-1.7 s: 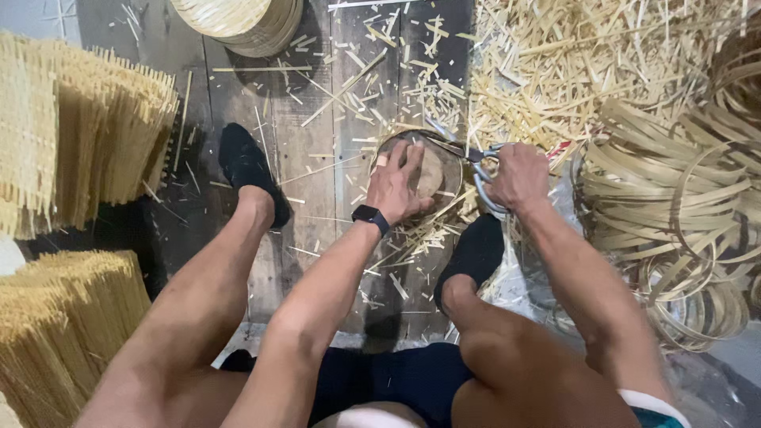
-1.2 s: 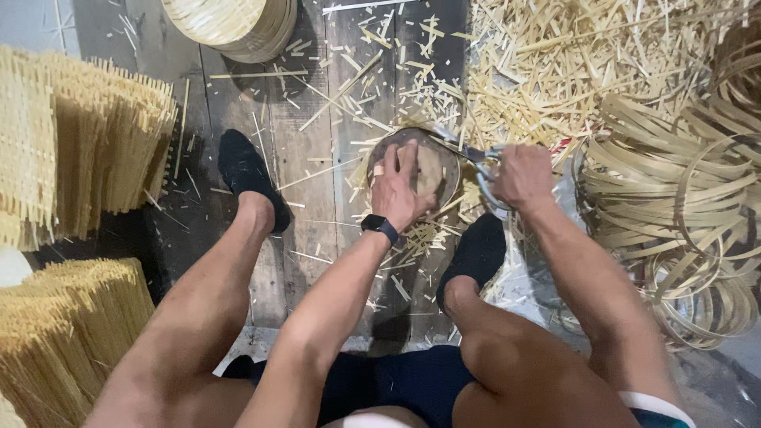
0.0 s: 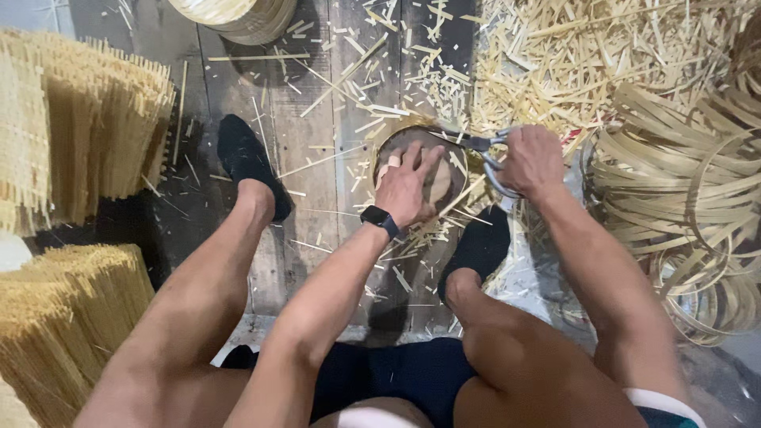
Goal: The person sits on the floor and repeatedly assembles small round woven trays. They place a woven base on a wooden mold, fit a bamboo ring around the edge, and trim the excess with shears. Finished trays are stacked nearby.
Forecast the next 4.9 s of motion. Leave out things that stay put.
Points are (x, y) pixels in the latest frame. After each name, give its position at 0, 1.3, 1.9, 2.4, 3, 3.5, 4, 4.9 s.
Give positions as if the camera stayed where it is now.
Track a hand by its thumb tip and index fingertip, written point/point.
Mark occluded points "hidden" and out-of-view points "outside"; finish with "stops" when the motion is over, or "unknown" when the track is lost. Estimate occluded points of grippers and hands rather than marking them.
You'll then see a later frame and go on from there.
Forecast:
metal shears: (478, 144) (476, 143) (501, 141) (556, 112) stops
round wooden mold: (421, 171) (411, 168) (409, 165) (427, 169) (432, 172) (425, 181) (423, 178) (484, 160)
round woven bamboo tray: (421, 169) (416, 166) (415, 165) (428, 171) (431, 174) (426, 177) (425, 172) (451, 140)
left hand: (428, 212)/(439, 146) (432, 201)/(425, 141) (404, 203)/(436, 155) (425, 132)/(420, 114) (424, 132)/(418, 128) (385, 168)/(378, 173) (407, 213)/(408, 216) (458, 163)/(439, 143)
right hand: (498, 164)/(520, 151) (506, 154)/(521, 150) (518, 154)/(531, 163) (482, 162)/(492, 150) (472, 158)/(476, 155) (473, 178)/(477, 181) (469, 190)/(472, 190) (451, 157)/(488, 137)

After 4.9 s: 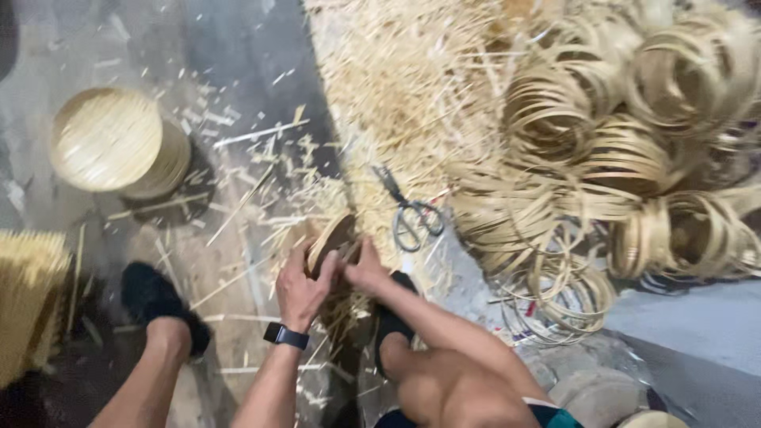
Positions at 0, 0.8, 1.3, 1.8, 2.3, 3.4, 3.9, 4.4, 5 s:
round wooden mold: (338, 244) (352, 234) (353, 248) (311, 248) (311, 248) (311, 248) (311, 248) (311, 248) hidden
round woven bamboo tray: (323, 243) (266, 242) (312, 256) (302, 247) (67, 142) (100, 145) stops
woven bamboo base: hidden hidden hidden hidden outside outside outside (97, 293) (315, 241)
left hand: (330, 256)/(312, 246) (215, 238)/(213, 236) (268, 235)/(265, 231) (334, 290)/(336, 269) (119, 188)/(121, 171) outside outside unknown
right hand: (332, 258)/(358, 237) (363, 243)/(359, 231) (365, 270)/(358, 266) (366, 276)/(366, 270) (356, 275)/(358, 270) (359, 273)/(361, 266) (361, 273)/(363, 267) (356, 272)/(358, 267) (357, 244)/(362, 240)

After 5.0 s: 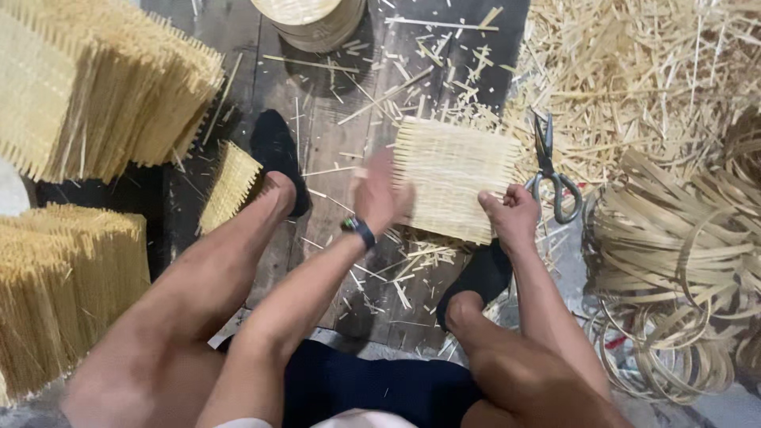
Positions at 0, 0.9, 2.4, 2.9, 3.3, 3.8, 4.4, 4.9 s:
woven bamboo base: (454, 178) (476, 192) stops
thin bamboo ring: hidden hidden (518, 318) (532, 302) (516, 169) (502, 148) (471, 167) (468, 167)
left hand: (405, 192)/(396, 169) (315, 183)/(325, 156) (517, 157)/(532, 216) (497, 133)/(494, 200) (437, 76)/(441, 111) (429, 85)/(423, 119) (425, 153)/(420, 147) (421, 158)/(418, 150)
right hand: (482, 198)/(489, 196) (643, 252)/(670, 253) (495, 258)/(511, 253) (492, 224)/(512, 220) (647, 128)/(596, 133) (614, 129)/(586, 166) (523, 165)/(530, 155) (515, 172)/(522, 167)

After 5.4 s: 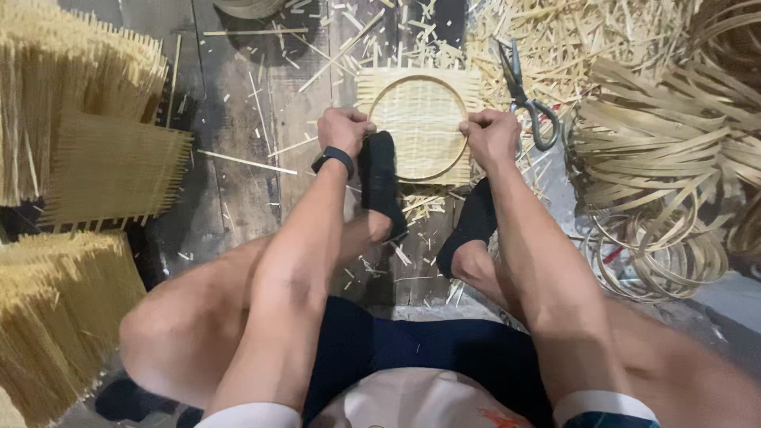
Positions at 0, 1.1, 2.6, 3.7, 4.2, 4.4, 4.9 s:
round wooden mold: hidden hidden hidden (410, 145) (440, 140) (424, 124) (433, 135)
woven bamboo base: (417, 126) (417, 112) (410, 123) (416, 148) (446, 142) (431, 122) (442, 134)
left hand: (371, 125)/(365, 119) (405, 78)/(404, 72) (377, 110)/(373, 112) (361, 159)/(363, 144) (338, 119)/(333, 105) (336, 121)/(332, 106) (444, 152)/(418, 108)
right hand: (466, 125)/(470, 119) (383, 179)/(386, 135) (382, 78)/(410, 73) (390, 185)/(387, 126) (411, 162)/(412, 113) (406, 165)/(406, 112) (500, 141)/(526, 121)

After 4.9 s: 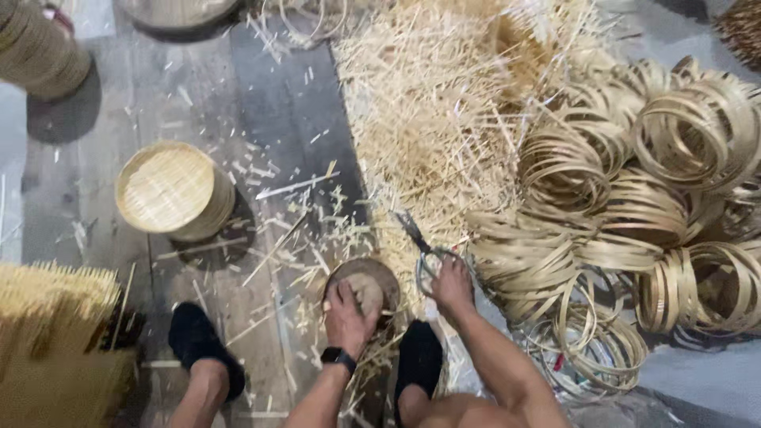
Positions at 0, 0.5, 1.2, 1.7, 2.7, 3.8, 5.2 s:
metal shears: (427, 251) (436, 298) (406, 288) (399, 287) (398, 289) (387, 286) (418, 271)
round wooden mold: (361, 294) (353, 307) (352, 310) (354, 317) (341, 317) (349, 315) (359, 326)
woven bamboo base: (361, 295) (353, 307) (352, 309) (353, 315) (341, 316) (349, 314) (359, 326)
left hand: (375, 305)/(343, 276) (375, 320)/(343, 283) (374, 331)/(344, 288) (369, 337)/(363, 290) (364, 341)/(343, 291) (366, 340)/(343, 292) (347, 296)/(338, 284)
right hand: (429, 276)/(443, 254) (431, 318)/(444, 310) (419, 296)/(431, 284) (414, 298)/(428, 281) (414, 299)/(426, 287) (409, 299)/(422, 283) (408, 305)/(417, 294)

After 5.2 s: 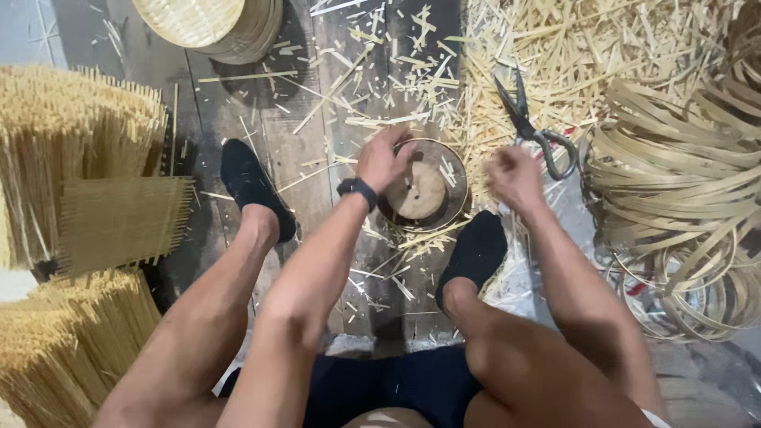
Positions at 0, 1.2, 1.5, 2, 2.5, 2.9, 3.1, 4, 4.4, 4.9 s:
round wooden mold: (422, 184) (423, 192) (423, 182) (421, 185) (443, 187) (484, 203) (461, 200) (451, 172) (439, 172) (404, 156)
woven bamboo base: (422, 184) (422, 192) (422, 183) (416, 185) (414, 157) (374, 158) (369, 139) outside outside outside
left hand: (414, 146)/(405, 128) (381, 182)/(376, 183) (394, 215)/(398, 210) (386, 198)/(381, 188) (383, 152)/(386, 139) (387, 146)/(367, 125) (411, 161)/(408, 143) (195, 24)/(201, 10) (203, 24)/(202, 9) (138, 230)/(114, 235)
right hand: (485, 169)/(499, 157) (462, 191)/(465, 193) (455, 203)/(454, 206) (445, 203)/(475, 161) (459, 193)/(454, 165) (512, 207)/(490, 189) (491, 203)/(474, 191) (485, 161)/(481, 164) (470, 162)/(466, 155) (435, 185)/(432, 186)

